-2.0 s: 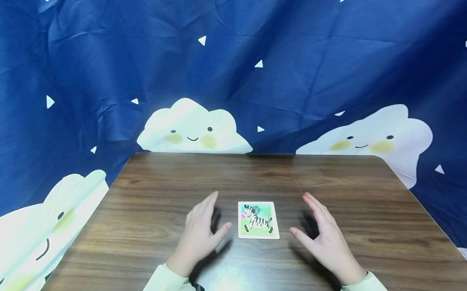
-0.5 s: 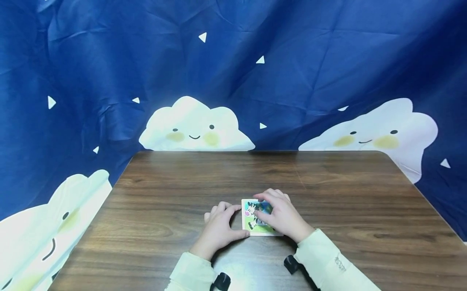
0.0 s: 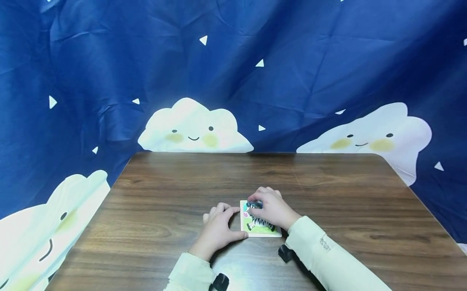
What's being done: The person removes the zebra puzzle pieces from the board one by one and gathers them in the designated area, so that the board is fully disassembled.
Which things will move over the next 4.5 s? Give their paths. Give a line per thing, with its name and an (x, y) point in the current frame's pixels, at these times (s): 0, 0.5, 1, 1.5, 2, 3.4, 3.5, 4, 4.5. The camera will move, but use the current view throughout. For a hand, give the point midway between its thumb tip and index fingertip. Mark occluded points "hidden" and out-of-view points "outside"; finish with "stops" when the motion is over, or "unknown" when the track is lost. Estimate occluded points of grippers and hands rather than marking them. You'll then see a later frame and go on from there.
teal corner puzzle piece with zebra head: (250, 207) (249, 207) (249, 206) (249, 207) (248, 207) (262, 202) (266, 201) (287, 197) (298, 191)
right hand: (254, 206) (252, 208) (253, 208) (252, 207) (254, 205) (271, 197) (275, 196) (295, 192) (307, 188)

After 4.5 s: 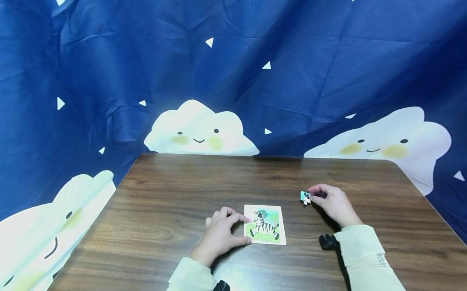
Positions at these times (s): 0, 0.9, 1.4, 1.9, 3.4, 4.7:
right hand: (314, 194) (320, 192) (321, 191) (318, 197) (271, 209) (270, 215)

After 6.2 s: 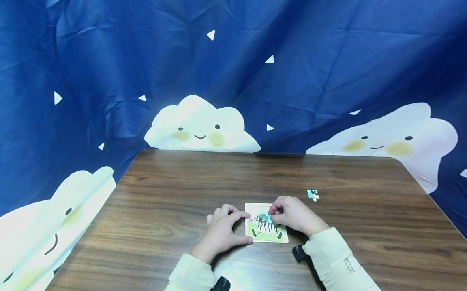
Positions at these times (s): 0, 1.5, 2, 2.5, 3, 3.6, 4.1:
teal edge puzzle piece with zebra mane: (264, 216) (264, 213) (285, 202) (312, 193) (333, 192) (337, 193) (337, 194)
right hand: (277, 216) (277, 214) (297, 198) (325, 190) (345, 189) stops

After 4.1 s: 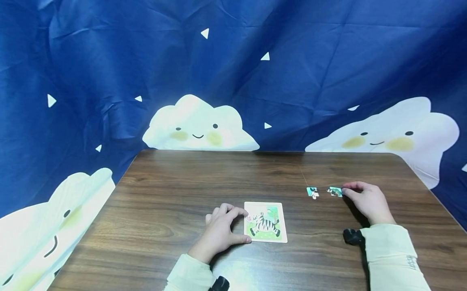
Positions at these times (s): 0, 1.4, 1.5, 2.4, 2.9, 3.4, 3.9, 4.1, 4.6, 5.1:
green corner puzzle piece with tree: (272, 211) (272, 211) (273, 211) (273, 210) (275, 207) (281, 206) (297, 197) (307, 193) (333, 187) (345, 189)
right hand: (348, 187) (282, 203) (281, 204) (281, 205) (285, 204) (289, 199) (305, 190) (315, 185) (342, 179) (355, 182)

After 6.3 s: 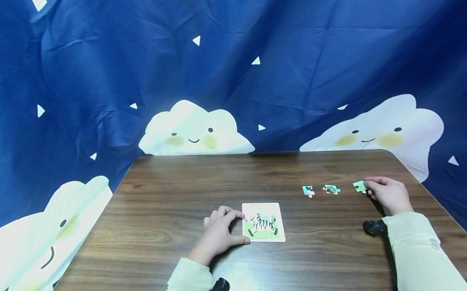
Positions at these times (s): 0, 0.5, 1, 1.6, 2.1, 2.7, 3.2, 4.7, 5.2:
right hand: (368, 181) (372, 181) (341, 181) (293, 194) (270, 208) (260, 218) stops

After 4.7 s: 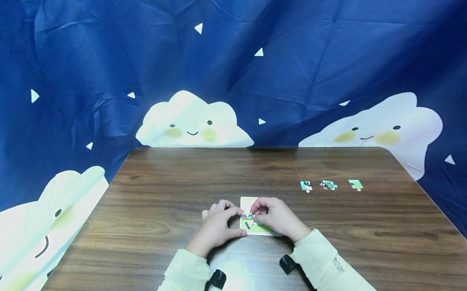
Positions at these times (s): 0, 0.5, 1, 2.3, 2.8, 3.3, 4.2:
puzzle piece with pink zebra muzzle: (248, 216) (248, 215) (253, 212) (308, 205) (312, 206) (313, 206) hidden
right hand: (260, 216) (259, 215) (265, 211) (319, 204) (323, 204) (323, 204) (300, 197)

